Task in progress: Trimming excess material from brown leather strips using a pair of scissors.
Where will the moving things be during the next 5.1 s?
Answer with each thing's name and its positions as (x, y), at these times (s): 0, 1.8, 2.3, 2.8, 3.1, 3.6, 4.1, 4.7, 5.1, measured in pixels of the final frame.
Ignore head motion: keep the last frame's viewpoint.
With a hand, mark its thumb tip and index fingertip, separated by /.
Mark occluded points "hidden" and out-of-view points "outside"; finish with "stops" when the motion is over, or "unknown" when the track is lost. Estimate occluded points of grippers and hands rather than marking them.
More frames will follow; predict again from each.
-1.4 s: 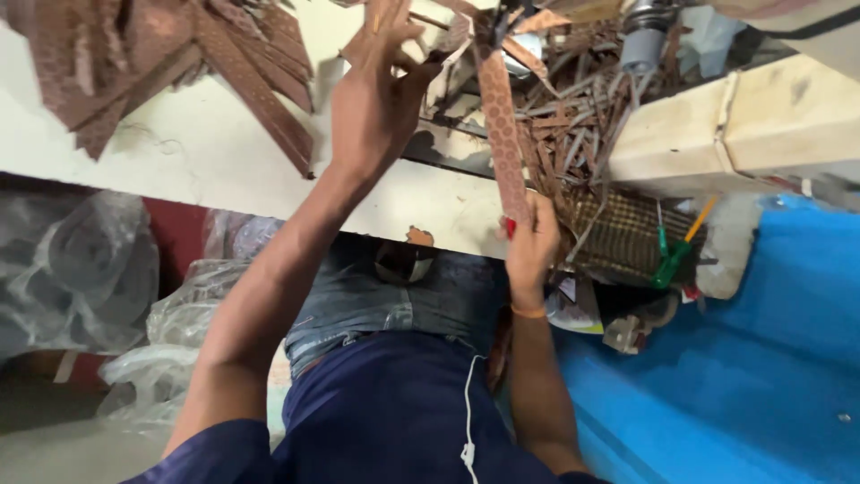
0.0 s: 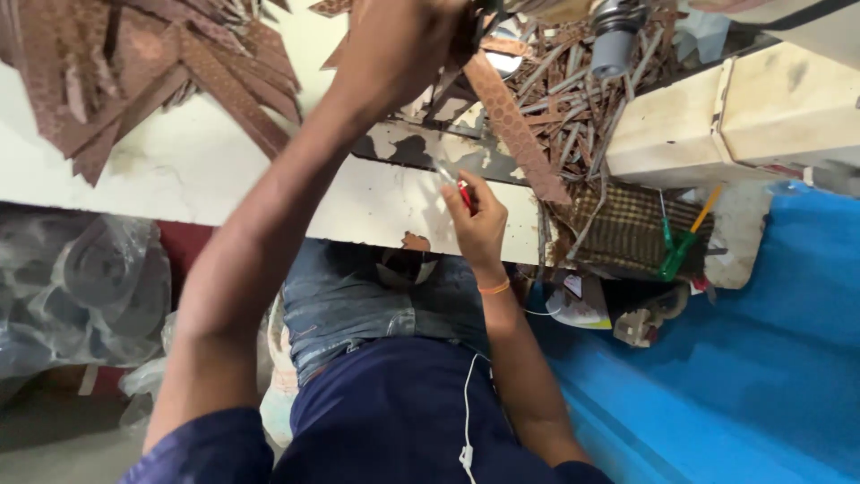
red thread snips: (461, 191) (462, 194) (462, 194) (462, 194) (462, 194) (462, 194) (468, 195) (393, 236) (407, 226)
thin brown leather strip: hidden hidden hidden hidden (541, 196) (447, 232) (405, 221) (402, 213) (401, 211)
left hand: (447, 7)/(444, 25) (395, 41)/(402, 63) (449, 200)/(454, 205) (476, 232)/(478, 226) (467, 253)/(468, 245) (412, 233)/(408, 232) (380, 231)/(361, 244) (377, 225)/(362, 240) (375, 224)/(360, 239)

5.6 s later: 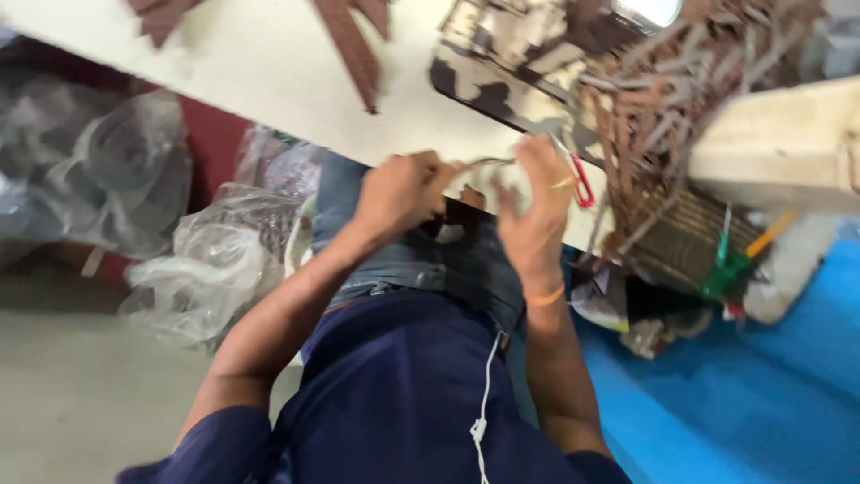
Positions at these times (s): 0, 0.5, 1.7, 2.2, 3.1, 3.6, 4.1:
thin brown leather strip: (477, 164) (520, 161) hidden (556, 220) (502, 168) (535, 187) (533, 191)
V-shaped brown leather strap: hidden hidden (438, 124) (494, 147) (529, 170) (535, 236) (529, 237)
left hand: (459, 167)/(443, 188) outside (413, 108)/(407, 108) (453, 135)/(459, 150) (496, 150)/(497, 139) (515, 223)/(517, 203) (511, 225)/(513, 206)
right hand: (500, 180)/(515, 149) (517, 185)/(505, 174) (602, 172)/(627, 138) (564, 191)/(551, 174) (504, 231)/(494, 215) (544, 196)/(543, 182) (535, 196)/(549, 189)

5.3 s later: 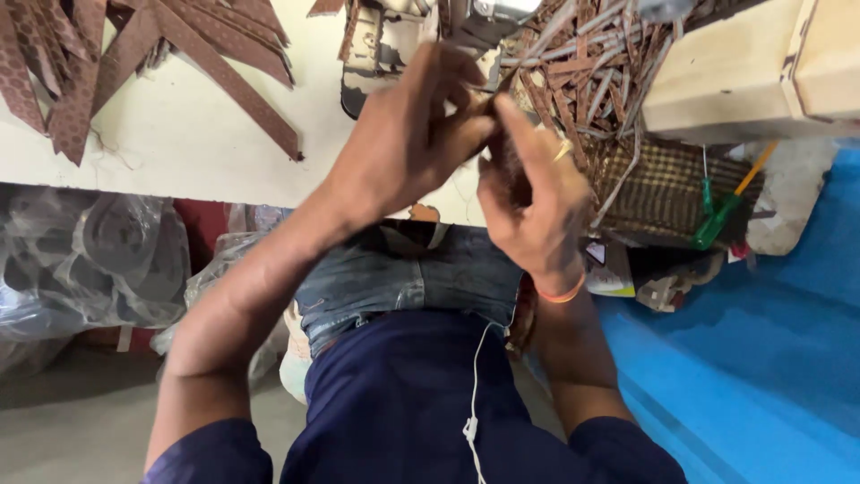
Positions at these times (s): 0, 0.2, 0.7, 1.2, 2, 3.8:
red thread snips: (517, 154) (517, 154) (517, 154) (517, 154) (517, 154) (447, 134)
thin brown leather strip: (466, 126) (465, 104) (465, 49) (477, 48) (501, 40) outside
V-shaped brown leather strap: (500, 141) (516, 77) (520, 44) (525, 8) outside (502, 53)
left hand: (481, 120)/(461, 65) (486, 30)/outside outside outside (463, 11)/outside outside
right hand: (487, 161)/(506, 102) (496, 81)/(514, 8) (492, 36)/outside (508, 7)/outside (578, 21)/outside (447, 144)/(465, 113)

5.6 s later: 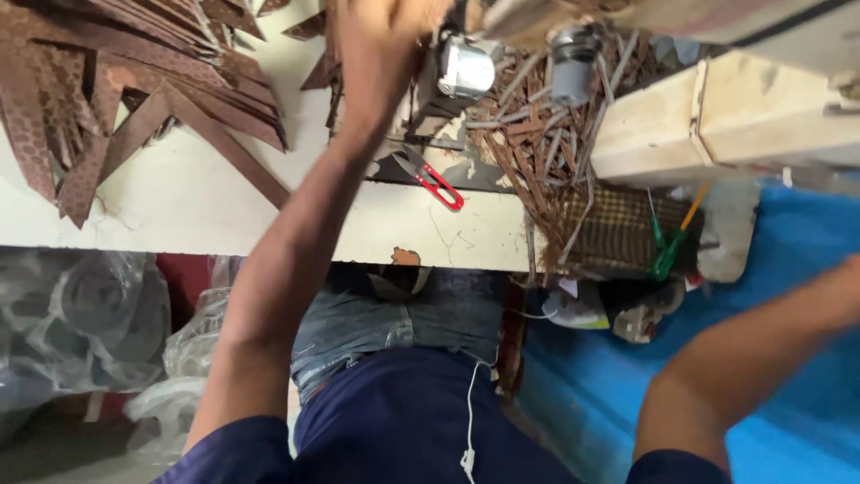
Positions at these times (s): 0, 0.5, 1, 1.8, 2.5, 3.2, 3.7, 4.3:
red thread snips: (433, 180) (433, 180) (433, 180) (439, 216) (407, 258) (407, 230) (413, 233) (454, 219)
thin brown leather strip: hidden hidden (457, 216) (396, 226) (393, 219) (386, 213) (388, 212) (366, 224)
left hand: outside/(413, 16) (367, 172)/(373, 187) (440, 229)/(443, 206) (365, 243)/(352, 242) (365, 231)/(353, 233) (359, 227)/(349, 228) stops

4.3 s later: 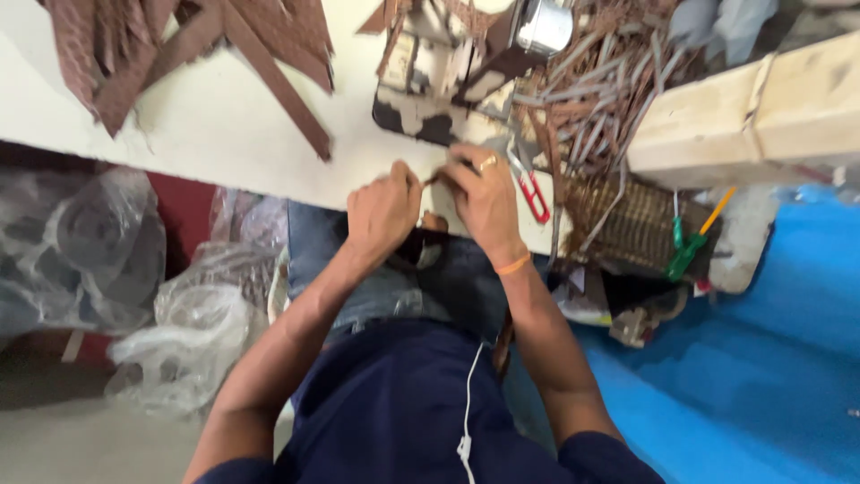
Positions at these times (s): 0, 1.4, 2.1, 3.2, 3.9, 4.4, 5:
thin brown leather strip: (431, 179) (497, 189) (463, 170) (491, 214) (496, 203) (504, 148) (515, 62)
V-shaped brown leather strap: (251, 47) (258, 49) (491, 214) (493, 261) (495, 263) (515, 161) (549, 56)
left hand: (416, 181)/(403, 183) (242, 58)/(219, 44) (461, 198)/(463, 189) (474, 255)/(476, 229) (479, 247)/(469, 235) (502, 155)/(495, 129) (537, 18)/(515, 17)
right hand: (451, 182)/(446, 167) (495, 211)/(489, 199) (473, 233)/(465, 218) (496, 221)/(501, 212) (500, 196)/(523, 191) (498, 179)/(522, 144) (535, 61)/(563, 26)

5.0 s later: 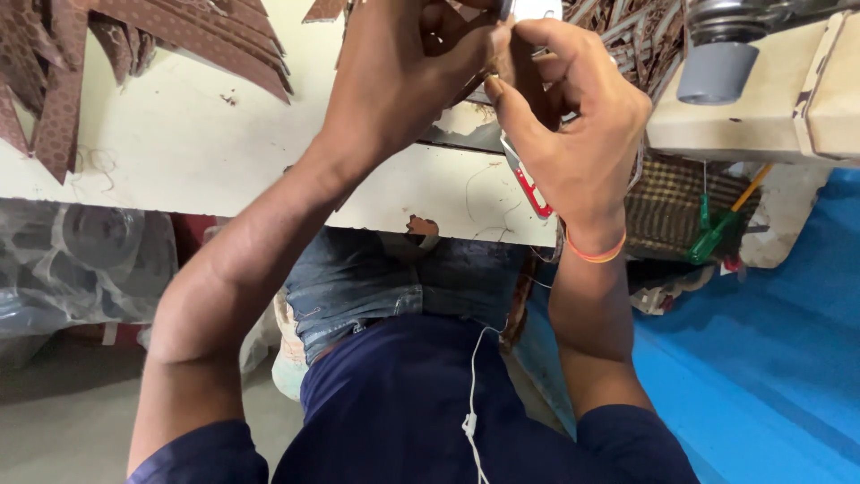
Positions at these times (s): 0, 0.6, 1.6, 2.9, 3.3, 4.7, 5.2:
red thread snips: (528, 186) (528, 186) hidden (453, 164) (467, 165) stops
thin brown leather strip: (470, 89) (480, 101) (538, 27) (530, 30) (469, 108) hidden hidden
V-shaped brown leather strap: (519, 67) (535, 37) (502, 91) (521, 108) (513, 23) outside outside
left hand: (492, 30)/(465, 32) (492, 22)/outside (431, 25)/outside (466, 6)/(462, 8) (468, 88)/(470, 27) outside/(426, 3) (424, 176)/(421, 172)
right hand: (497, 83)/(526, 40) (523, 55)/outside (536, 192)/(543, 182) (460, 195)/(478, 163) (517, 112)/(525, 52) outside (575, 147)/(589, 151)

